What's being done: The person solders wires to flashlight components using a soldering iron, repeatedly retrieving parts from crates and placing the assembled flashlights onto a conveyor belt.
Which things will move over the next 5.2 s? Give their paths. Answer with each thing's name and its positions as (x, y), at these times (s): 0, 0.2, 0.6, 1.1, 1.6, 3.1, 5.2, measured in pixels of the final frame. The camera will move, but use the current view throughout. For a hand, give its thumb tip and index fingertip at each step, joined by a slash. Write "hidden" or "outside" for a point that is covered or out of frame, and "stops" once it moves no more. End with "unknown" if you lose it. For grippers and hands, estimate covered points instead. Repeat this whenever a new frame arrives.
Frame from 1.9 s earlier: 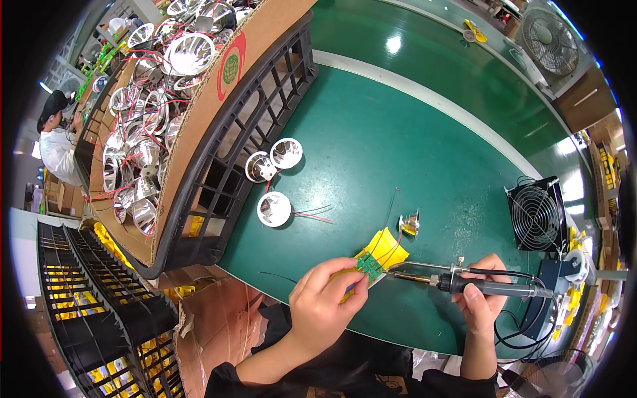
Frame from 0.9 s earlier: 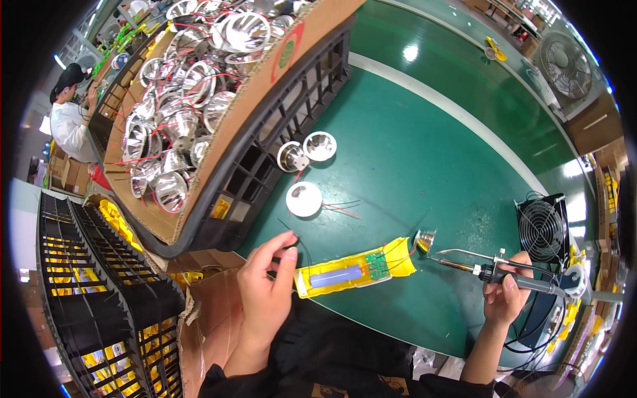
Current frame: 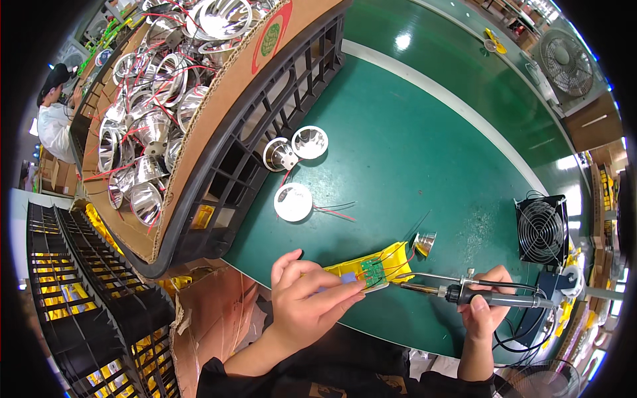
soldering iron: (473, 297) (473, 296) (467, 295) (461, 294) (460, 293) (512, 316) (513, 270)
yellow flashlight housing with battery: (358, 276) (359, 274) (360, 274) (361, 273) (360, 273) (368, 257) (375, 13)
silver reflector with wires: (424, 244) (424, 244) (424, 244) (424, 244) (424, 244) (440, 237) outside
left hand: (352, 293)/(358, 285) (352, 295)/(359, 286) (351, 293)/(363, 288) (344, 291)/(358, 287) (343, 291)/(355, 287) (354, 276)/(348, 243) unknown
right hand: (477, 296)/(479, 284) (474, 296)/(477, 283) (471, 297)/(473, 283) (461, 296)/(463, 284) (460, 294)/(462, 282) (515, 318)/(514, 303) (519, 275)/(519, 269)

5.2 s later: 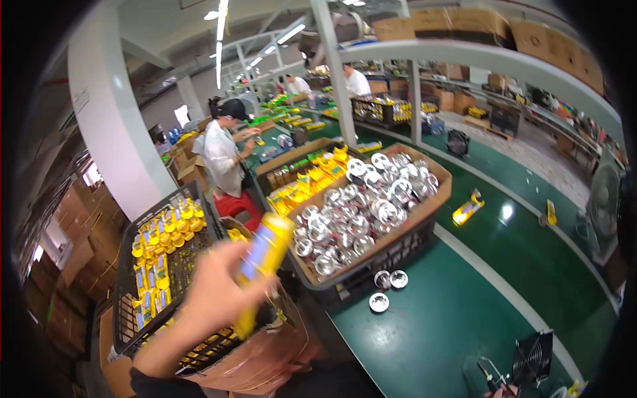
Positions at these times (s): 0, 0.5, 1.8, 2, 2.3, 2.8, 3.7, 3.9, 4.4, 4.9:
soldering iron: (495, 383) outside outside outside outside outside outside outside outside outside
yellow flashlight housing with battery: (259, 267) (430, 355) stops
silver reflector with wires: (379, 302) (379, 302) (391, 368) (392, 368) (392, 367) (391, 367) (388, 367) (386, 366) hidden hidden
left hand: (258, 270)/(246, 250) (425, 335)/(424, 317) (405, 370)/(400, 368) (405, 370)/(400, 368) (406, 369)/(401, 367) (405, 370)/(400, 367) (400, 369)/(401, 364) (399, 380)/(403, 373) (400, 376)/(402, 374) (402, 375)/(401, 373)
right hand: (499, 386)/(501, 384) (503, 396)/(506, 394) outside outside (439, 397)/(448, 397) (441, 397)/outside outside outside outside outside/(453, 397)

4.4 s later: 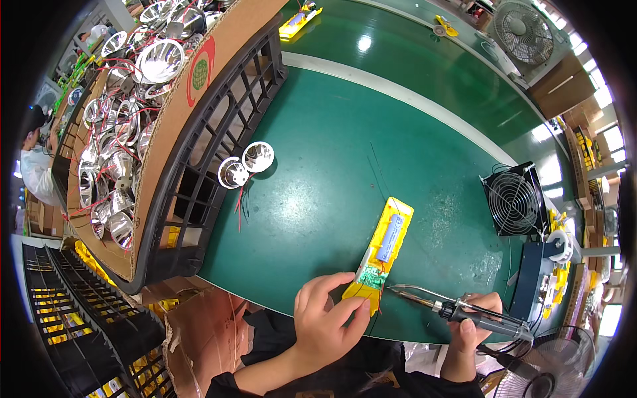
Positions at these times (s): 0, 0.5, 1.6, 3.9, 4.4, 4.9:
soldering iron: (466, 315) (452, 307) (460, 311) hidden hidden (483, 258)
yellow flashlight housing with battery: hidden hidden hidden (105, 374) hidden (387, 222)
left hand: (362, 305)/(362, 303) (363, 299)/(360, 301) (363, 298)/(359, 299) (82, 347)/(76, 359) unknown
right hand: (464, 321)/(471, 304) (446, 312)/(454, 297) (458, 317)/(464, 300) (483, 267)/(484, 263) (476, 272)/(475, 268) (498, 284)/(497, 279)

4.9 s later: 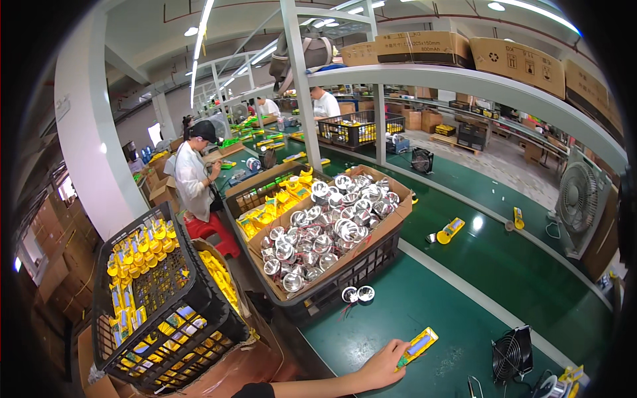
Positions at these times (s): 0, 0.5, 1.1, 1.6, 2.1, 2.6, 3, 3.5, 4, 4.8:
soldering iron: (472, 392) outside outside (455, 378) (444, 382) (438, 381) (436, 380) (437, 381) (439, 381) (446, 381)
silver reflector with wires: (366, 294) (366, 294) (354, 347) (370, 364) (373, 362) (373, 360) (375, 359) (375, 359) (375, 359) (370, 362)
left hand: (408, 369)/(410, 346) (355, 313)/(351, 307) (352, 337)/(351, 333) (386, 367)/(382, 365) (386, 369)/(382, 368) (385, 369)/(382, 368) (385, 369)/(383, 368) (385, 369)/(383, 368) (385, 369)/(383, 368) (379, 373)/(381, 368)
right hand: outside outside outside (455, 375)/(460, 376) (446, 379)/(450, 379) (438, 379)/(444, 379) (437, 378)/(442, 379) (437, 380)/(442, 379) (440, 380)/(446, 379) (446, 379)/(453, 379)

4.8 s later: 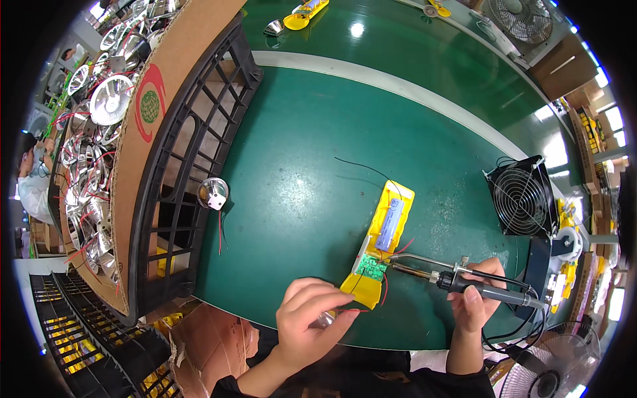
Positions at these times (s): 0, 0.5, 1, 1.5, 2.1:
soldering iron: (466, 286) (464, 292) (455, 293) (454, 292) (465, 290)
silver reflector with wires: (324, 318) (339, 315) stops
right hand: (470, 290)/(472, 272) (466, 294)/(470, 279) (454, 296)/(458, 282) (454, 294)/(458, 282) (466, 294)/(468, 278)

